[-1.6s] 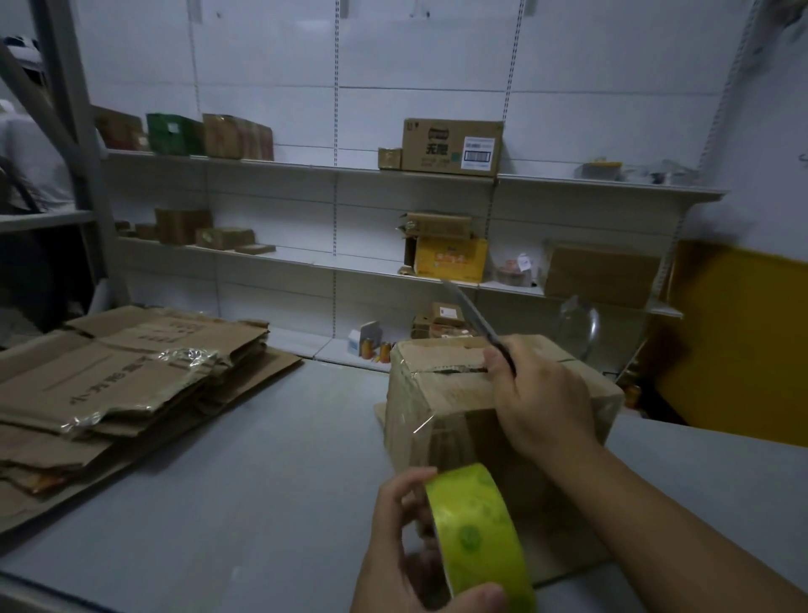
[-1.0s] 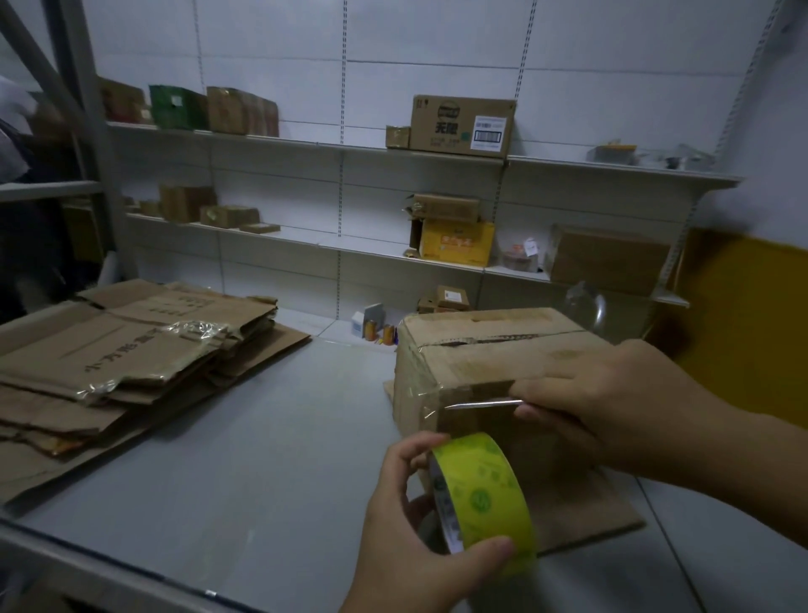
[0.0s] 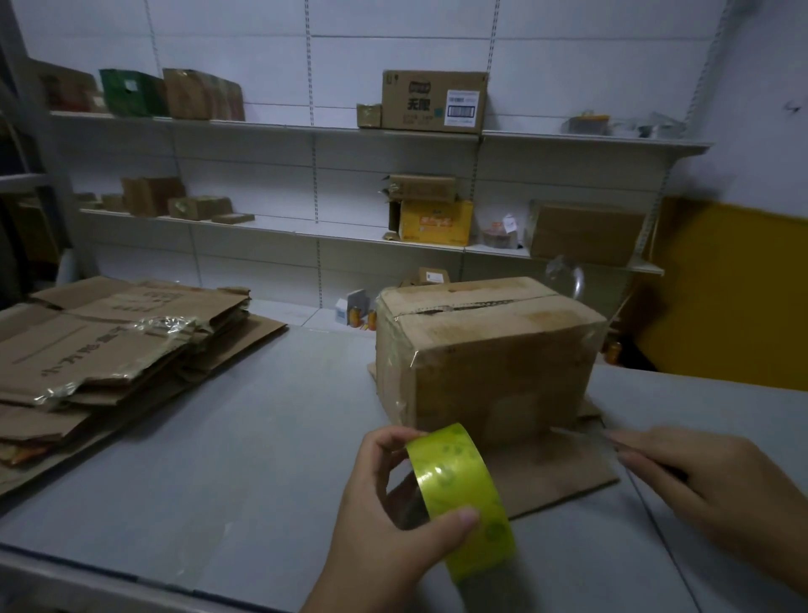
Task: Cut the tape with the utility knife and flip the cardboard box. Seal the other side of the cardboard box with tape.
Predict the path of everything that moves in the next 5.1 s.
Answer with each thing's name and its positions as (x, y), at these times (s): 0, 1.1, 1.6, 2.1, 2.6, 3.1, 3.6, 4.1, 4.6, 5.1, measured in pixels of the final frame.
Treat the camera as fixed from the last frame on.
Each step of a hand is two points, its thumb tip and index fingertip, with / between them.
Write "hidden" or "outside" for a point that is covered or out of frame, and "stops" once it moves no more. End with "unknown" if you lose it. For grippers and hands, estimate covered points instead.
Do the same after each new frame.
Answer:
stained brown cardboard box: (486, 364) (486, 364) (486, 364) (486, 364) (474, 352) (474, 356) (476, 358) (462, 358) (453, 316) (702, 223)
yellow-green tape roll: (460, 501) (401, 519) (367, 543) (371, 490) stops
metal utility knife: (612, 444) (643, 490) (643, 490) (643, 490) (643, 490) (643, 490) (643, 490) (643, 490) (701, 504) (786, 494)
left hand: (486, 550)/(435, 441) (312, 434)/(289, 423) (245, 540)/(220, 498) (392, 326)/(388, 299) (413, 292)/(400, 276) (415, 294)/(414, 277) (419, 293)/(419, 279) (408, 295)/(389, 273) (367, 269)/(370, 285) (507, 276)/(530, 238)
right hand: (627, 447)/(594, 449) (417, 536)/(417, 521) (292, 473)/(335, 462) (615, 298)/(592, 295) (549, 348)/(548, 315) (566, 304)/(536, 295) (568, 315)/(541, 292) (600, 420)/(587, 404) (665, 475)/(645, 447) outside

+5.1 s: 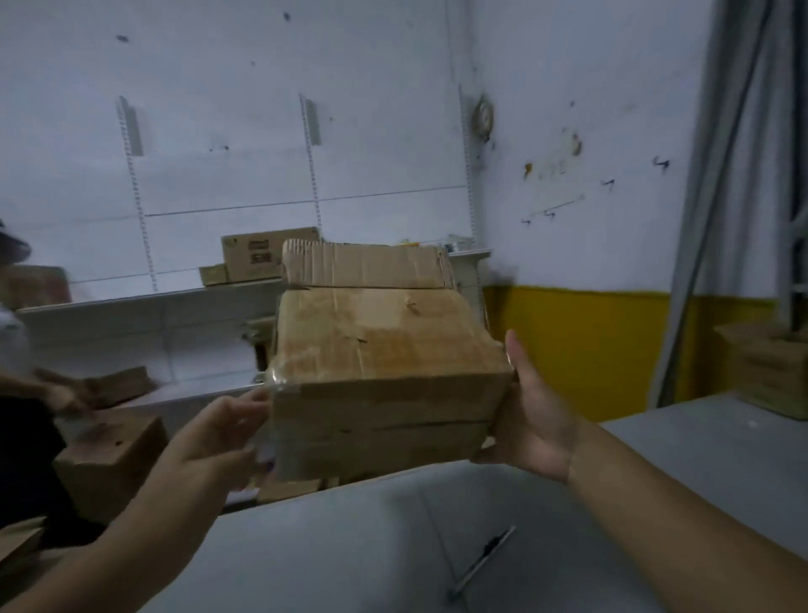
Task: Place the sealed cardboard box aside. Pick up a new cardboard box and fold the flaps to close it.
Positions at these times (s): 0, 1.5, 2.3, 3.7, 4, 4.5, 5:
stained brown cardboard box: (385, 373) outside outside hidden hidden hidden hidden
left hand: (266, 449)/(276, 414) (763, 495)/(748, 481) (758, 505)/(737, 490) outside outside outside outside
right hand: (506, 334)/(446, 361) outside outside outside/(1, 600) outside outside/(31, 604) (15, 506)/(111, 397)

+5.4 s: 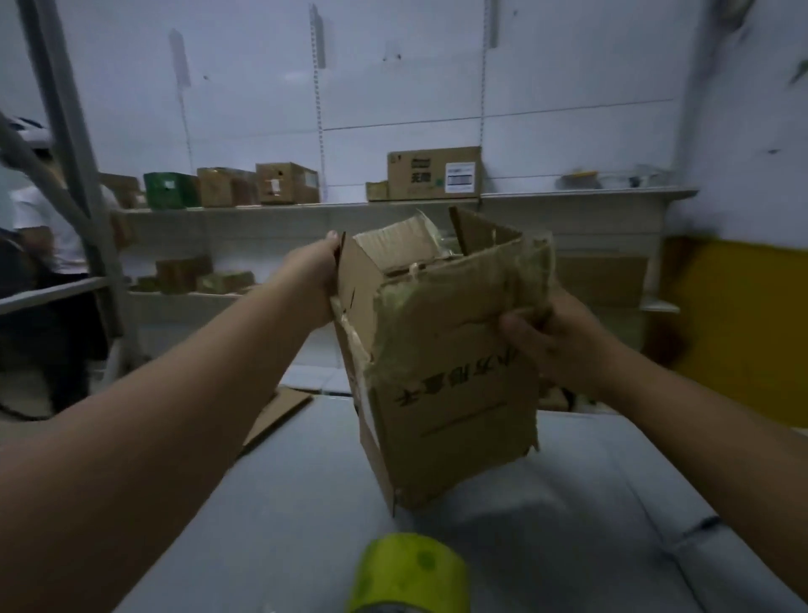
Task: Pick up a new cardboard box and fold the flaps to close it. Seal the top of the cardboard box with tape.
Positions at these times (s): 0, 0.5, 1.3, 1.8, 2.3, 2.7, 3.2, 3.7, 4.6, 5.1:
cardboard box with Chinese print and old tape: (442, 360) (540, 396) (537, 403) (517, 413) (543, 417) (510, 444) (514, 456) (516, 457) (522, 439) (527, 438)
left hand: (355, 240)/(365, 261) (437, 261)/(464, 282) (515, 396)/(546, 325) (525, 344)/(539, 360) (516, 358)/(518, 382) (450, 354)/(483, 389) (488, 348)/(444, 297) (501, 423)/(511, 369) (445, 390)/(440, 332) (302, 604)/(340, 555)
right hand: (490, 306)/(485, 290) (602, 334)/(604, 310) (606, 370)/(593, 335) (584, 369)/(577, 392) (607, 360)/(596, 373) (555, 359)/(550, 365) (551, 399)/(553, 356) (555, 376)/(536, 336) (559, 386)/(548, 387) (373, 545)/(411, 570)

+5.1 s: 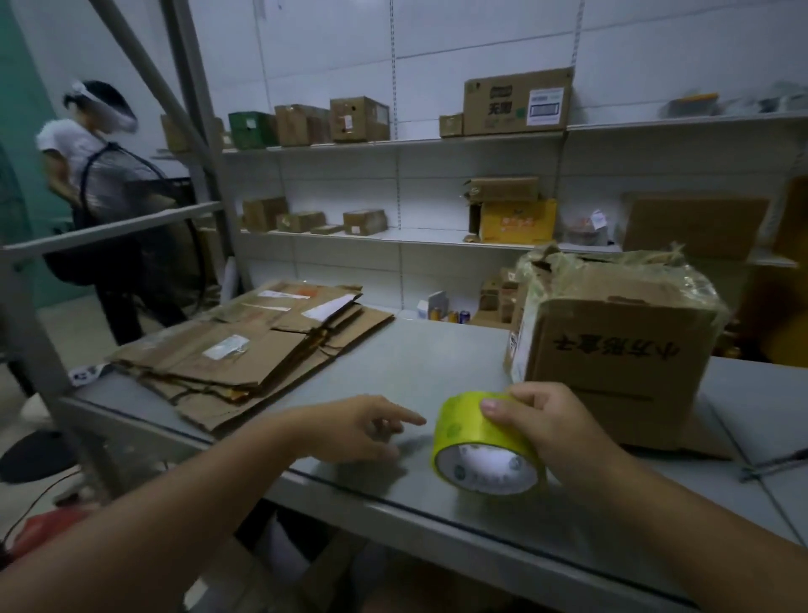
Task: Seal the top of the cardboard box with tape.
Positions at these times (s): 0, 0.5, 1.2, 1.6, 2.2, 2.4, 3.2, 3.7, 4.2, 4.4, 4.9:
yellow-green tape roll: (487, 444) (444, 420) (734, 161) (670, 232) (648, 268) (646, 272) (631, 271) (614, 245) (743, 336) (721, 358) (666, 387)
cardboard box with Chinese print and old tape: (615, 351) (615, 351) (615, 351) (615, 351) (615, 351) (615, 351) (601, 369) (598, 362) (585, 365) (587, 365) (574, 343)
left hand: (401, 456)/(428, 429) (386, 433)/(392, 442) (527, 227)/(572, 169) (535, 228)/(552, 223) (502, 286)/(528, 273) (505, 312)/(518, 290) (580, 257)/(588, 264) (579, 272)/(581, 286) (569, 273)/(574, 278) (583, 281)/(585, 282) (602, 233)/(590, 238)
right hand: (473, 403)/(499, 433) (421, 375)/(458, 397) (722, 68)/(765, 121) (640, 175)/(667, 199) (613, 212)/(646, 240) (613, 216)/(632, 251) (621, 195)/(614, 221) (599, 174)/(602, 219) (682, 273)/(724, 301) (676, 297)/(695, 337) (669, 312)/(652, 337)

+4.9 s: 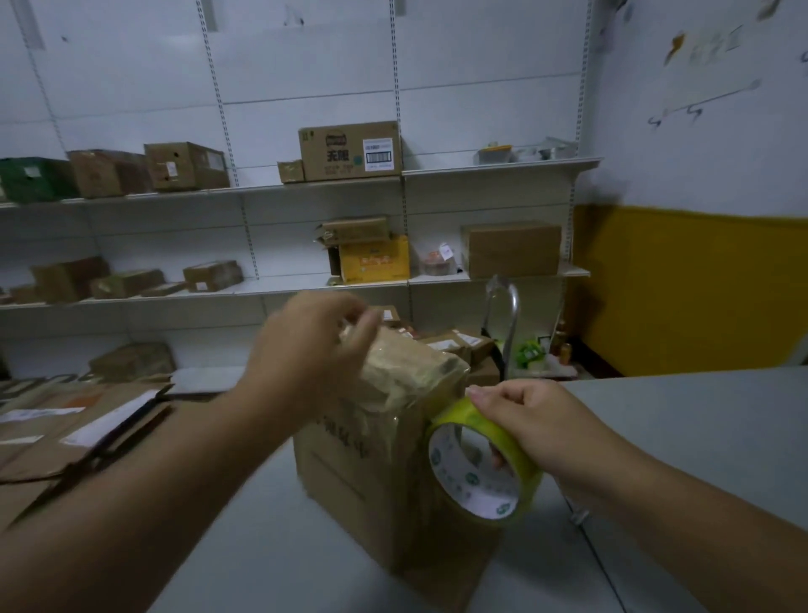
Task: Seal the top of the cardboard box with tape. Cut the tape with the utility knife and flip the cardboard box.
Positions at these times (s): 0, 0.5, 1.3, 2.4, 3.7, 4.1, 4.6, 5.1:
yellow-green tape roll: (482, 460) (414, 466) (415, 474) (426, 513) (414, 524) stops
metal utility knife: (579, 514) (594, 507) (382, 331) (404, 304) (498, 424) (537, 475) (495, 427) (446, 455)
cardboard box with Chinese print and old tape: (376, 442) (393, 424) (390, 408) (389, 398) stops
left hand: (383, 309)/(381, 310) (361, 400)/(375, 351) (418, 508)/(378, 417) (418, 437)/(419, 441) (410, 450)/(406, 452) stops
right hand: (465, 384)/(458, 412) (600, 504)/(579, 483) (391, 329)/(395, 329) (414, 309)/(408, 316) (552, 476)/(529, 455) (532, 475)/(520, 463) (530, 478)/(506, 437) (471, 477)/(449, 444)

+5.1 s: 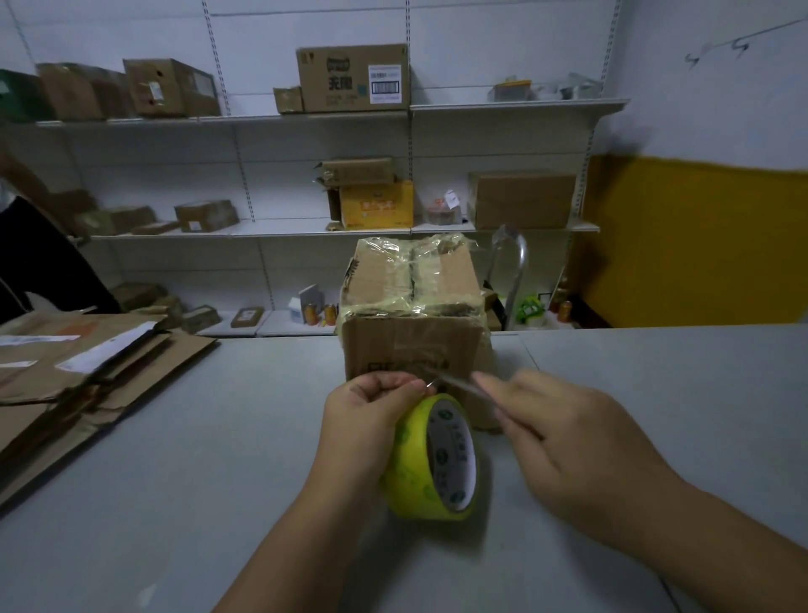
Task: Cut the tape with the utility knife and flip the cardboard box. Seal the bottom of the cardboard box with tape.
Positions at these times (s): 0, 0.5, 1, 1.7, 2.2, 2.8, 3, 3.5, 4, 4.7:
yellow-green tape roll: (431, 456) (428, 459) (441, 471) (460, 411) (567, 316) (524, 307) (524, 307) (524, 307) (524, 307) (416, 411)
metal utility knife: (470, 388) (533, 403) (614, 443) (614, 443) (614, 443) (614, 443) (614, 443) (614, 443) (614, 443) (402, 219)
cardboard box with Chinese print and old tape: (413, 329) (413, 329) (413, 329) (413, 329) (413, 329) (412, 328) (404, 331) (410, 335) (421, 337) (431, 361)
left hand: (426, 387)/(423, 387) (416, 388)/(416, 390) (429, 393)/(427, 398) (375, 302)/(384, 337) (340, 269)/(363, 275) (334, 297)/(356, 306) (334, 297)/(352, 325) (288, 329)/(296, 321) (384, 268)/(376, 277) (354, 264)/(366, 267)
right hand: (498, 410)/(471, 378) (555, 430)/(534, 405) (522, 497)/(501, 442) (504, 413)/(462, 385) (489, 292)/(546, 311) (422, 283)/(429, 218) (379, 313)/(359, 269) (385, 354)/(361, 273) (588, 364)/(586, 355) (397, 239)/(403, 259)

